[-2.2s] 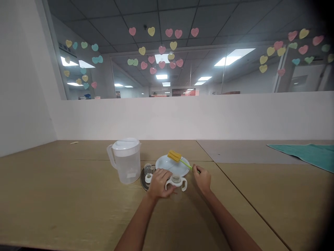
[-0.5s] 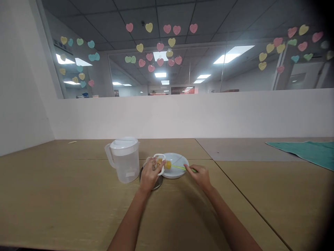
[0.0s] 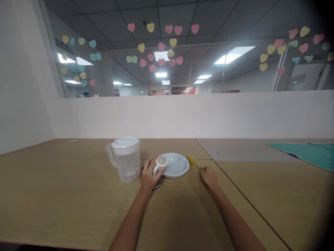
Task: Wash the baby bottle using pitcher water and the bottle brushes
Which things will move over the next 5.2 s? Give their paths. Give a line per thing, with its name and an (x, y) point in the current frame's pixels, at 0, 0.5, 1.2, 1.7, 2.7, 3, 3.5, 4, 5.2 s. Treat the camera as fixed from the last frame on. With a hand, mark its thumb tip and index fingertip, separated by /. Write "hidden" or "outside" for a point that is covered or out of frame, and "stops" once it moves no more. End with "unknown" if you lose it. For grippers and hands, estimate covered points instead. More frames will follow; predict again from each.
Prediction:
clear baby bottle with white handles: (159, 165) (178, 181) (171, 183) stops
yellow sponge brush with green handle: (196, 165) (190, 180) stops
thin wire straw brush: (177, 161) (177, 161) (177, 161) (177, 161) (177, 161) (175, 160) (185, 140) (169, 145) (162, 157)
clear silicone nipple: hidden hidden hidden hidden (163, 157) (168, 164) (164, 164) (161, 164) (165, 167)
left hand: (163, 168)/(158, 158) (183, 187)/(179, 173) (152, 173)/(153, 174) (151, 173)/(151, 175) (159, 159)/(161, 157) (168, 164)/(169, 164) (163, 167)/(166, 165) (162, 164)/(165, 164) (166, 166)/(169, 167)
right hand: (202, 167)/(202, 171) (190, 178)/(194, 184) (191, 176)/(194, 184) (191, 175)/(193, 183) (191, 159)/(190, 165) (177, 160)/(176, 161) (178, 146)/(176, 145) (169, 154)/(162, 154) (165, 154)/(158, 151)

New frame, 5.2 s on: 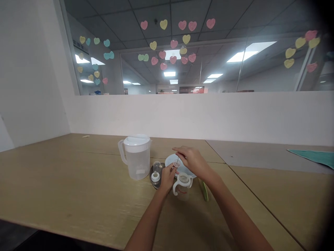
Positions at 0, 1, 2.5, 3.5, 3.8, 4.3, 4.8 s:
thin wire straw brush: (178, 157) (172, 156) (189, 160) hidden hidden hidden (188, 165)
clear silicone nipple: (175, 167) (169, 164) (173, 167) (173, 165) (162, 165) hidden hidden
bottle straw with white weighted ball: hidden hidden hidden (176, 162) (183, 162) (182, 161) (184, 167)
left hand: (177, 166)/(179, 168) (174, 163)/(176, 166) (176, 167)/(178, 167) (175, 166)/(175, 165) (163, 164)/(165, 166) (159, 168)/(162, 167) (157, 167)/(161, 162)
right hand: (178, 153)/(171, 150) (175, 159)/(170, 163) (198, 158)/(195, 154) (176, 161)/(176, 159) (186, 164)/(184, 164) (184, 160)/(182, 160) (178, 158)/(177, 152)

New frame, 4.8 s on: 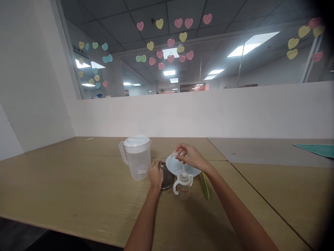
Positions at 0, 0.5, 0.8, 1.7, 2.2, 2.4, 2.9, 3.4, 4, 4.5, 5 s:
clear silicone nipple: hidden hidden (171, 159) (168, 163) (168, 163) (171, 156) (184, 159) (185, 164) (188, 171) (188, 172) hidden
white screw collar ring: hidden (164, 162) (175, 163) (172, 162) (172, 164) (177, 158) (184, 166) (185, 171) (188, 176) stops
bottle straw with white weighted ball: (183, 167) (184, 185) (184, 190) (184, 190) (184, 190) (184, 190) (185, 192) (186, 192) hidden hidden hidden
left hand: (158, 167)/(162, 162) (160, 162)/(162, 157) (170, 168)/(174, 162) (169, 166)/(167, 159) (170, 165)/(168, 160) (171, 164)/(164, 153) (186, 181)/(182, 163) (190, 187)/(179, 158) (187, 185)/(184, 164) (189, 186)/(186, 169) (192, 187)/(185, 179)
right hand: (177, 157)/(176, 152) (184, 178)/(179, 168) (173, 173)/(168, 156) (173, 165)/(165, 156) (174, 166)/(168, 162) (177, 162)/(171, 155) (183, 162)/(182, 162) (185, 166)/(185, 166) (194, 168)/(186, 172) (189, 170)/(191, 173) (185, 174)/(185, 164)

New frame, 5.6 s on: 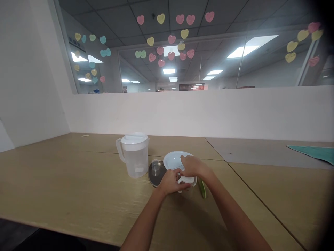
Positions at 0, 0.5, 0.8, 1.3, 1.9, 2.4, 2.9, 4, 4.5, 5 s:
clear plastic bottle cap: (156, 167) (156, 167) (156, 167) (156, 167) (156, 167) (156, 167) (157, 164) (186, 170) stops
left hand: (190, 186)/(182, 180) (192, 186)/(184, 177) (191, 186)/(184, 180) (194, 187)/(188, 170) (194, 191)/(186, 163) (189, 189)/(187, 163) (162, 163)/(159, 158) (185, 176)/(186, 164) (186, 176)/(186, 165) (189, 181)/(186, 165)
right hand: (182, 175)/(180, 162) (191, 160)/(189, 164) (196, 167)/(195, 174) (195, 171)/(192, 170) (194, 171)/(190, 170) (193, 171)/(189, 170) (193, 172)/(189, 170) (192, 172)/(188, 172) (193, 173)/(190, 168) (193, 174)/(189, 172)

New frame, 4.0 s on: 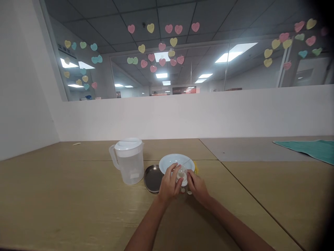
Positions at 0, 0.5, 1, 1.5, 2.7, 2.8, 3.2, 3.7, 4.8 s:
clear plastic bottle cap: (180, 172) (181, 172) (181, 173) (182, 173) (184, 173) (184, 173) (186, 176) (188, 167) (188, 168)
left hand: (181, 179)/(181, 166) (182, 179)/(181, 168) (185, 183)/(181, 168) (186, 185)/(180, 167) (187, 186)/(180, 167) (188, 186)/(181, 167) (190, 188)/(185, 171) (189, 185)/(182, 170) (189, 185)/(182, 170)
right hand: (188, 174)/(184, 174) (189, 175)/(185, 171) (188, 177)/(185, 174) (188, 177)/(184, 170) (183, 177)/(184, 166) (183, 178)/(184, 166) (185, 183)/(189, 169) (194, 169)/(191, 160) (192, 168)/(192, 159)

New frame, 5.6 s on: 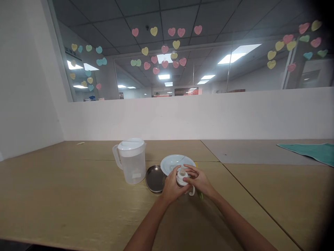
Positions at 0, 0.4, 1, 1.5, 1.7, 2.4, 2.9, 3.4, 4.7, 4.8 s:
clear silicone nipple: (182, 172) (182, 172) (182, 175) (193, 167) (204, 162) (212, 161) (197, 168) (196, 167) hidden hidden
white screw collar ring: (182, 177) (182, 177) (181, 178) (190, 169) (198, 162) (206, 160) (193, 167) (194, 169) hidden hidden
left hand: (189, 185)/(184, 167) (190, 186)/(179, 164) (188, 186)/(178, 164) (190, 187)/(179, 164) stops
right hand: (184, 179)/(183, 165) (193, 170)/(191, 162) (192, 169)/(189, 164) (188, 174)/(187, 163) (196, 166)/(197, 157) (203, 162)/(205, 157) (191, 171)/(192, 162) (191, 171)/(192, 164) (196, 172)/(190, 165) (196, 172)/(191, 167)

